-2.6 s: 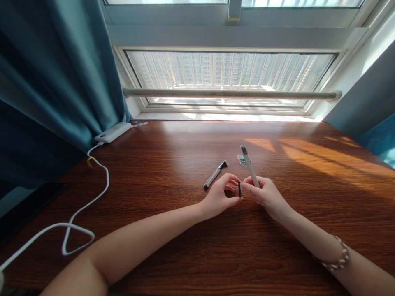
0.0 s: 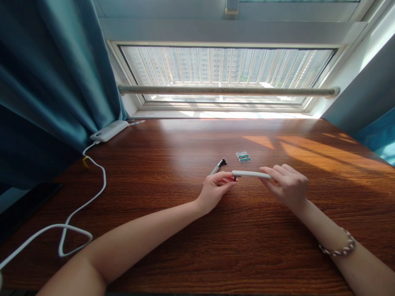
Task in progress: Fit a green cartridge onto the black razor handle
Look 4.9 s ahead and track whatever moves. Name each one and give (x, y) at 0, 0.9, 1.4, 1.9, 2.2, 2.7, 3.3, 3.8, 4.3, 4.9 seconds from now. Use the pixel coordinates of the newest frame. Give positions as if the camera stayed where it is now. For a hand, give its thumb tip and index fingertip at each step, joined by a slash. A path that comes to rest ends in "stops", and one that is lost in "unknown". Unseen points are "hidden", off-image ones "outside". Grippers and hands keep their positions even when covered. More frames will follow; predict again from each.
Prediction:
black and green razor cartridge: (235, 178) (237, 184) (239, 186) (236, 179) (233, 176) stops
white toothbrush: (259, 175) (254, 183) (256, 187) (255, 175) (259, 170) (258, 172) (257, 172) (256, 172) (256, 174) (254, 170)
left hand: (237, 183)/(238, 180) (240, 189)/(241, 183) (243, 192)/(244, 185) (238, 185)/(240, 180) (236, 182)/(237, 179) stops
right hand: (260, 177)/(261, 170) (243, 191)/(242, 187) (247, 189)/(245, 189) (256, 180)/(256, 178) (260, 174)/(262, 173) (259, 176)/(261, 175) (258, 176)/(261, 175) (257, 176)/(259, 174) (257, 177)/(259, 176) (256, 174)/(258, 175)

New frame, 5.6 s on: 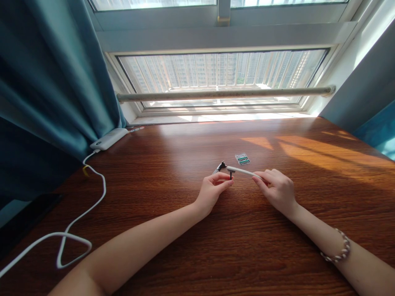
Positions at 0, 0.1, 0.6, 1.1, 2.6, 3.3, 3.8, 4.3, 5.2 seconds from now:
black and green razor cartridge: (231, 176) (231, 176) (229, 175) (228, 175) (237, 190) (235, 181) (230, 175) (231, 175) (233, 194)
white toothbrush: (252, 173) (253, 174) (252, 174) (254, 172) (260, 180) (256, 172) (255, 175) (256, 173) (249, 191)
left hand: (234, 182)/(233, 179) (234, 182)/(233, 179) (231, 179)/(228, 180) (231, 179)/(228, 180) (239, 193)/(238, 193) (236, 185)/(237, 185) (232, 180)/(233, 176) (232, 181)/(232, 178) (239, 196)/(237, 195)
right hand: (255, 178)/(253, 177) (255, 179)/(253, 175) (257, 179)/(255, 171) (257, 177)/(257, 171) (248, 186)/(249, 190) (256, 179)/(252, 180) (261, 175)/(264, 184) (262, 174)/(265, 182) (247, 190)/(245, 192)

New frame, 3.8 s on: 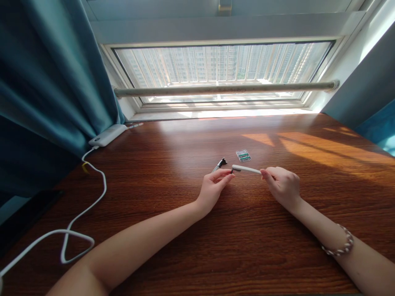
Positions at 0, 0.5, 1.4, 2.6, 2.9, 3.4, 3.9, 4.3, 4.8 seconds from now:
black and green razor cartridge: (231, 172) (233, 172) (234, 190) (239, 188) (238, 185) (239, 182) (237, 178) stops
white toothbrush: (257, 171) (258, 169) (250, 187) (250, 213) (251, 210) (249, 209) (259, 171) (260, 163) (265, 162)
left hand: (234, 177)/(234, 172) (234, 177)/(233, 175) (241, 192)/(239, 191) (241, 191)/(239, 190) (240, 189)/(239, 187) (240, 186)/(239, 185) (238, 183)/(238, 182) stops
right hand: (262, 171)/(265, 180) (264, 171)/(266, 179) (249, 187)/(246, 188) (249, 194)/(253, 196) (250, 192)/(258, 199) (254, 192)/(246, 188) (255, 178)/(255, 185) (260, 170)/(258, 166) (268, 167)/(266, 165)

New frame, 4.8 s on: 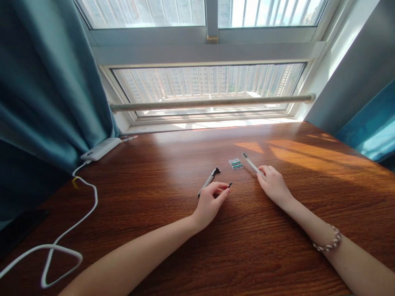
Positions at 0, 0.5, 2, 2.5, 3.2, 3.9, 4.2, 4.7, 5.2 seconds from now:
black and green razor cartridge: (230, 186) (231, 186) (235, 196) stops
white toothbrush: (256, 169) (260, 172) (264, 175) stops
left hand: (230, 190)/(230, 189) (231, 191)/(231, 189) (237, 198)/(243, 198) (236, 199)/(244, 204) (236, 199)/(244, 204) (236, 196)/(242, 202) (236, 195)/(238, 201) stops
right hand: (259, 174)/(257, 172) (263, 176)/(259, 171) (239, 201)/(234, 189) (239, 204)/(233, 191) (238, 205)/(234, 190) unknown

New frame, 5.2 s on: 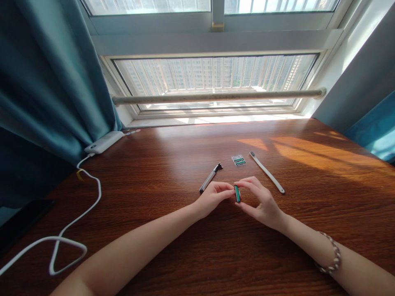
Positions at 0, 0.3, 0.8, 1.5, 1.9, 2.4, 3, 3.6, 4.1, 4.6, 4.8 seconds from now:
left hand: (236, 192)/(239, 197) (236, 192)/(239, 197) (243, 201)/(241, 205) (240, 199)/(245, 205) (240, 199)/(244, 204) (236, 190)/(245, 193) (236, 191)/(244, 192) (237, 192)/(241, 195) stops

